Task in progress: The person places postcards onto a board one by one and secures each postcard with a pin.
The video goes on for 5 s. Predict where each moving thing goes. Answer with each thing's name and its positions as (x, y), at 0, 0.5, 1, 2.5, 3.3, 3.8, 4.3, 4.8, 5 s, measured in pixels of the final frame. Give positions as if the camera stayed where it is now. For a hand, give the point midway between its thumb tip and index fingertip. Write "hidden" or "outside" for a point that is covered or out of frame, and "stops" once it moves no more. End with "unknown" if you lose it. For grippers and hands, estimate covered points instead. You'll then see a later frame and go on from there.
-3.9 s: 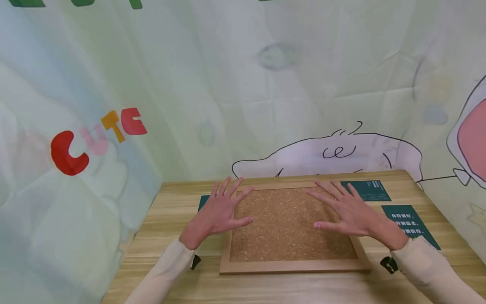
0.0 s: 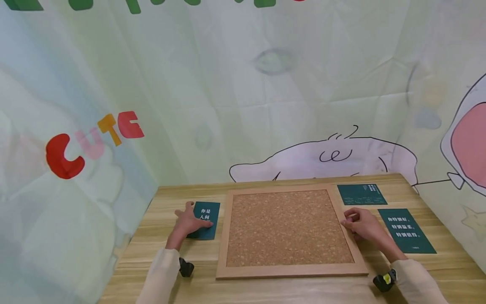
teal postcard with short lines of large white text: (204, 220) (203, 220) (203, 214) (240, 212) (244, 214) stops
left hand: (193, 211) (193, 210) (192, 204) (227, 202) (232, 205) (234, 207) stops

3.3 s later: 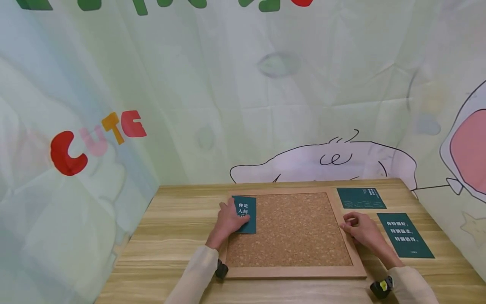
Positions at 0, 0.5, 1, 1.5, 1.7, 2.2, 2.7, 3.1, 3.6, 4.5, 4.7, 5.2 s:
small metal pushpin: hidden hidden hidden hidden hidden hidden hidden (376, 237) (376, 237) (339, 206) (329, 198) (302, 194)
right hand: (332, 220) (333, 221) (332, 221) (332, 221) (332, 221) (356, 222) (363, 234) (365, 235) (365, 236) (329, 205) (318, 198) (292, 193)

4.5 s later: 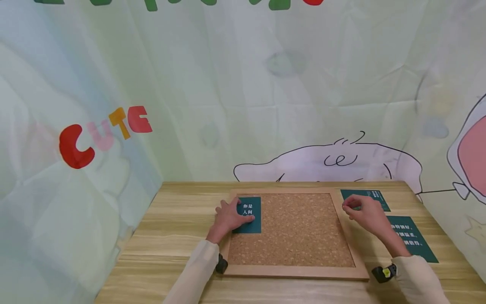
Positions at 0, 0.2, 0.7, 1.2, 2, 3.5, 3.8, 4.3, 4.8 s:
small metal pushpin: (342, 207) (332, 199) (305, 194) (283, 196) (259, 202) stops
right hand: (332, 206) (321, 199) (296, 193) (274, 195) (250, 202) (250, 199) stops

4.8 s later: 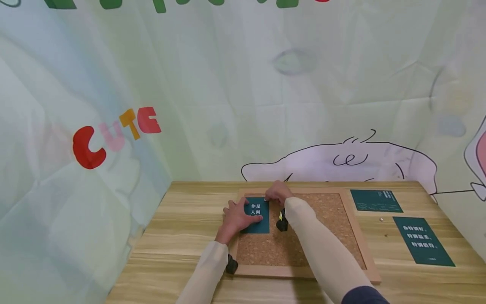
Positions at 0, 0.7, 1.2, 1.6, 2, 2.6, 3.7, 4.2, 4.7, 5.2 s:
right hand: (258, 198) (259, 198) (259, 199) (259, 195) (276, 186) (326, 183) (399, 229) (408, 231) stops

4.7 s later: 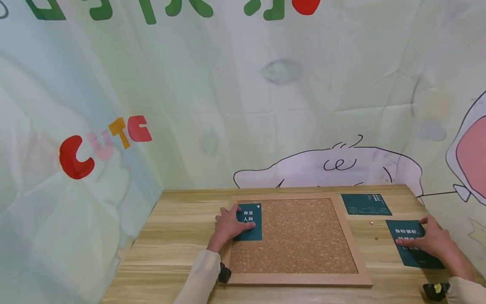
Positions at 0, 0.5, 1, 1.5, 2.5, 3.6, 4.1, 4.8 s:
teal postcard with three long lines of white text: (415, 243) (416, 244) (417, 239) (405, 222) (336, 206) (286, 218) stops
right hand: (398, 232) (399, 232) (403, 227) (390, 207) (322, 194) (273, 207) (270, 209) (270, 211)

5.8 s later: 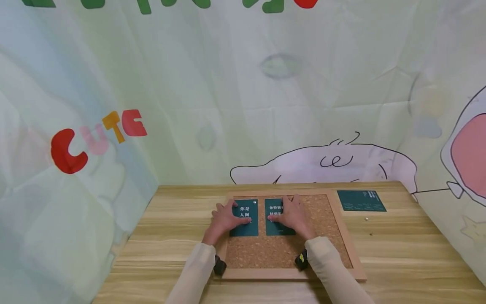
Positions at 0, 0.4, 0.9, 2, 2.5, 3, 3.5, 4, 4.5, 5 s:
small metal pushpin: (371, 234) (371, 234) (371, 234) (371, 234) (369, 233) (368, 232) (367, 230) (367, 232) (350, 210) (319, 201)
left hand: (235, 210) (242, 204) (258, 210) (258, 211) unknown
right hand: (266, 207) (266, 207) (266, 206) (279, 200) (329, 200) (352, 220) (355, 229) (358, 227) (339, 209) (310, 200)

